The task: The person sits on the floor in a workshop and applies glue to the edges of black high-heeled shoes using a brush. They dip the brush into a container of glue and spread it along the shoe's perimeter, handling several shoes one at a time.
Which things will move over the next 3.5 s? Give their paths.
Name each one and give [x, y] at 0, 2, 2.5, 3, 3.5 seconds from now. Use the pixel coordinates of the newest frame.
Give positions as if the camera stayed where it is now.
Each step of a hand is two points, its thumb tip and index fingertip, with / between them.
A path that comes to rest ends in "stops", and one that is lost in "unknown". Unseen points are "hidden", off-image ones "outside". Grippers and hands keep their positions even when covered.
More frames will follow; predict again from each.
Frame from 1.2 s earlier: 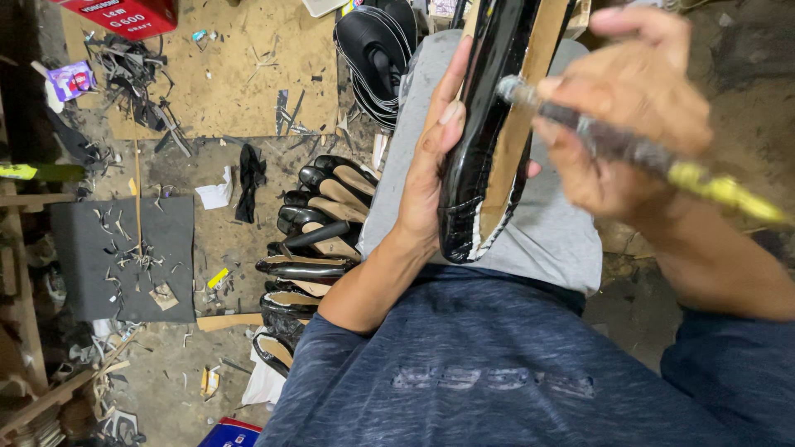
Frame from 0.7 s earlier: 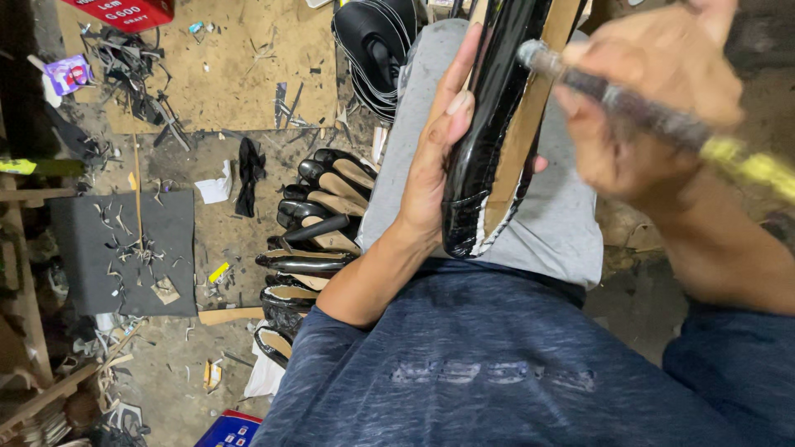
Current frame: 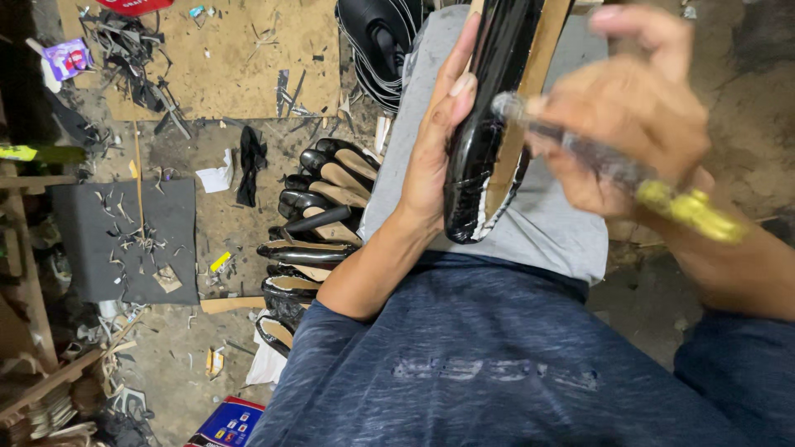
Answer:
glossy black shoe with tan underside: [503, 87] [491, 39] [505, 68] [498, 78] [497, 76]
glue brush with yellow-tipped handle: [615, 165] hidden [669, 35] [647, 122] [639, 153]
left hand: [467, 87]/[476, 27] [448, 58]/[453, 9] [462, 82]/[466, 4] [465, 85]/[467, 19] [464, 83]/[465, 22]
right hand: [525, 147]/[535, 126] outside [559, 63]/[569, 37] [529, 117]/[543, 102] [519, 135]/[531, 117]

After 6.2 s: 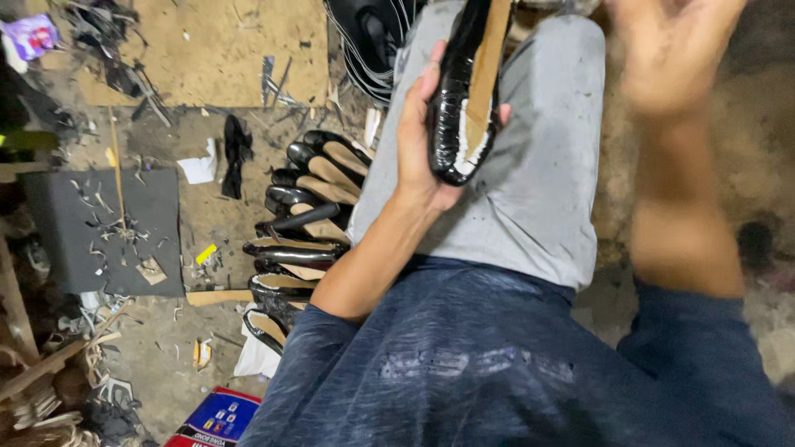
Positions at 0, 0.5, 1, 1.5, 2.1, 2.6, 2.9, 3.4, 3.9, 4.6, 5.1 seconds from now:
glossy black shoe with tan underside: [473, 60] [481, 70] [481, 80] [476, 84] [483, 87] stops
glue brush with yellow-tipped handle: hidden [620, 91] [612, 95] [578, 167] [575, 192] [558, 208] [545, 226] [545, 233] [541, 235] [592, 135] [597, 117]
left hand: [427, 72]/[451, 35] [442, 69]/[462, 21] [445, 77]/[463, 30] [436, 76]/[463, 35] [444, 77]/[471, 40] [444, 74]/[477, 44] [446, 74]/[480, 44] [449, 74]/[484, 55] [450, 72]/[485, 57] [453, 73]/[484, 51] [451, 80]/[473, 43]
right hand: [601, 15]/outside [518, 117]/[524, 103] [515, 123]/[521, 100] [494, 155]/[503, 139] [490, 166]/[500, 151] [481, 179]/[493, 169] [481, 177]/[494, 170] [484, 180]/[492, 174] [487, 181]/[492, 174] [493, 174]/[500, 156] [510, 140]/[514, 125]

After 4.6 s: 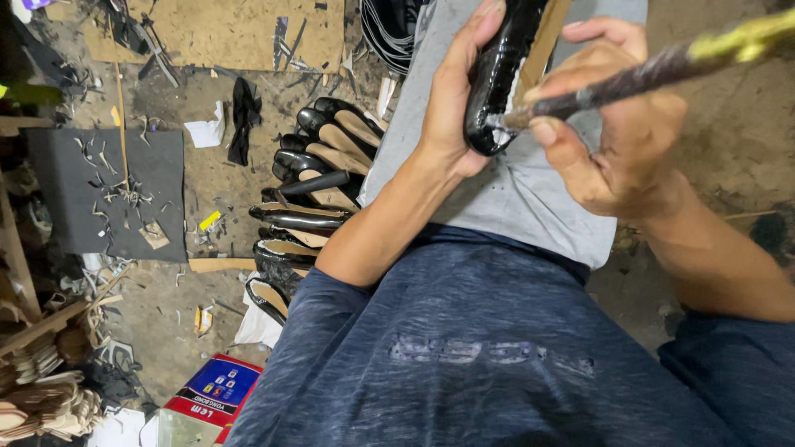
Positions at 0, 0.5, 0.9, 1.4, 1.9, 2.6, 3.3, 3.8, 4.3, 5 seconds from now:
glossy black shoe with tan underside: [517, 43] [515, 42] [513, 42] [501, 42] [522, 55] [572, 63] [446, 19] [439, 18] [512, 19] [541, 45]
glue brush with yellow-tipped handle: [646, 77] [656, 53] [648, 81] [619, 64] outside hidden hidden hidden hidden [737, 86]
left hand: [488, 18]/outside [486, 24]/outside [477, 23]/outside [452, 14]/outside [472, 33]/outside [454, 56]/outside [483, 88]/outside [470, 86]/outside [532, 96]/outside [542, 112]/[503, 32]
right hand: [529, 122]/[538, 102] [552, 82]/[559, 64] [531, 101]/[541, 79] [541, 82]/[551, 63] [623, 22]/[624, 4] unknown

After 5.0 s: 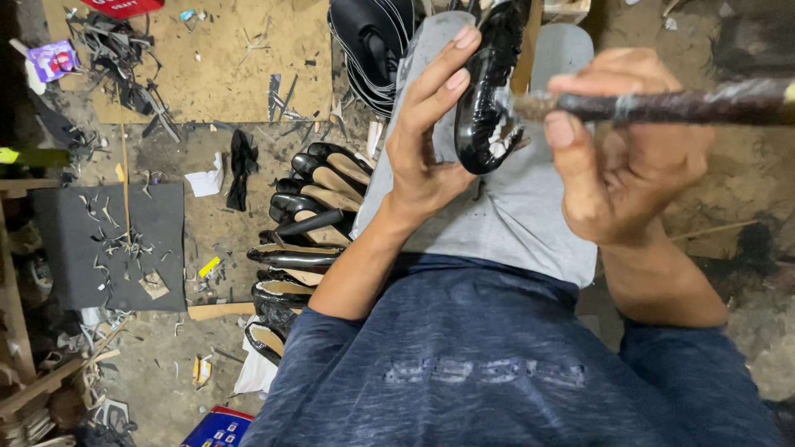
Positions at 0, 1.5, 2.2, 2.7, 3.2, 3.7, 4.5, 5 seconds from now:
glossy black shoe with tan underside: [497, 84] [494, 100] [502, 113] [503, 120] [500, 121] [502, 124] [502, 127] [503, 131]
glue brush with yellow-tipped handle: [658, 107] [629, 127] [622, 160] [624, 146] [620, 150] [620, 145] [621, 185] [624, 189]
left hand: [508, 141]/[461, 76] [521, 156]/[466, 74] [518, 184]/[476, 66] [518, 191]/[481, 66] [517, 191]/[479, 64] [514, 190]/[478, 71] [513, 187]/[476, 77] [508, 180]/[474, 81]
right hand: [563, 110]/[567, 86] [540, 126]/[552, 98] [531, 135]/[551, 114] [531, 134]/[541, 107] [526, 133]/[538, 109] [533, 119]/[533, 92] [537, 200]/[538, 133] [529, 195]/[536, 126]

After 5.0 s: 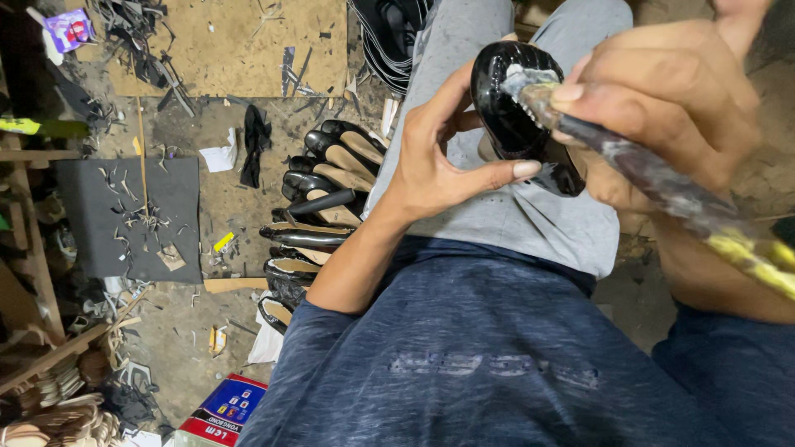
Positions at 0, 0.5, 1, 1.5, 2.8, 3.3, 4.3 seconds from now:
glossy black shoe with tan underside: [527, 114] [521, 118] [524, 130] [520, 132] [487, 114] [497, 115] [459, 122]
glue brush with yellow-tipped handle: [658, 184] [605, 206] [604, 198] [645, 162] [688, 124] [669, 159] [711, 70]
left hand: [529, 168]/[498, 59] [522, 165]/[497, 62] [515, 163]/[503, 71] [512, 164]/[505, 71] [421, 105]/[460, 48] [438, 118]/[478, 43] [386, 78]/[490, 70]
right hand: [551, 186]/[564, 111] [542, 132]/[545, 116] [544, 119]/[546, 108] [552, 103]/[551, 81] [602, 110]/[642, 75] [554, 88]/[582, 58] [713, 101]/[719, 51]

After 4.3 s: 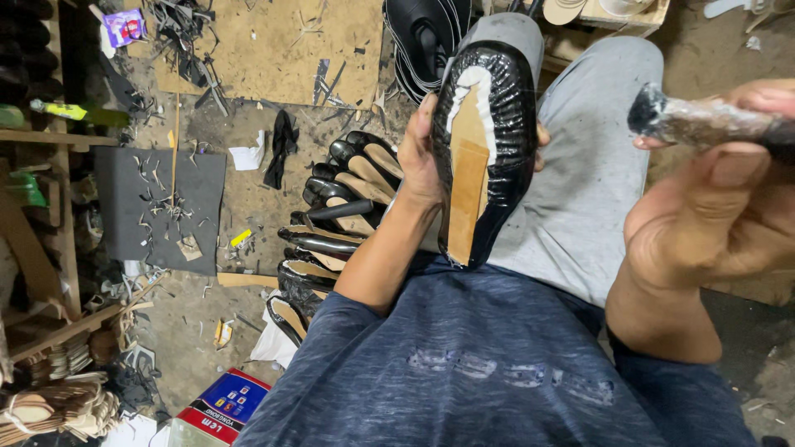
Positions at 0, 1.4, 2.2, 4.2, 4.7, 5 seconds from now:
glossy black shoe with tan underside: [482, 149] [472, 80] [467, 126] [414, 84] [396, 125] [447, 125]
glue brush with yellow-tipped handle: [733, 127] [654, 84] [563, 172] hidden hidden hidden
left hand: [416, 102]/[517, 102] [483, 127]/[428, 39] [465, 179]/[433, 115] [397, 124]/[393, 79] [348, 113]/[394, 95] [404, 115]/[424, 76]
right hand: [733, 156]/[742, 109] [604, 94]/[619, 73] [478, 166]/[482, 146] unknown

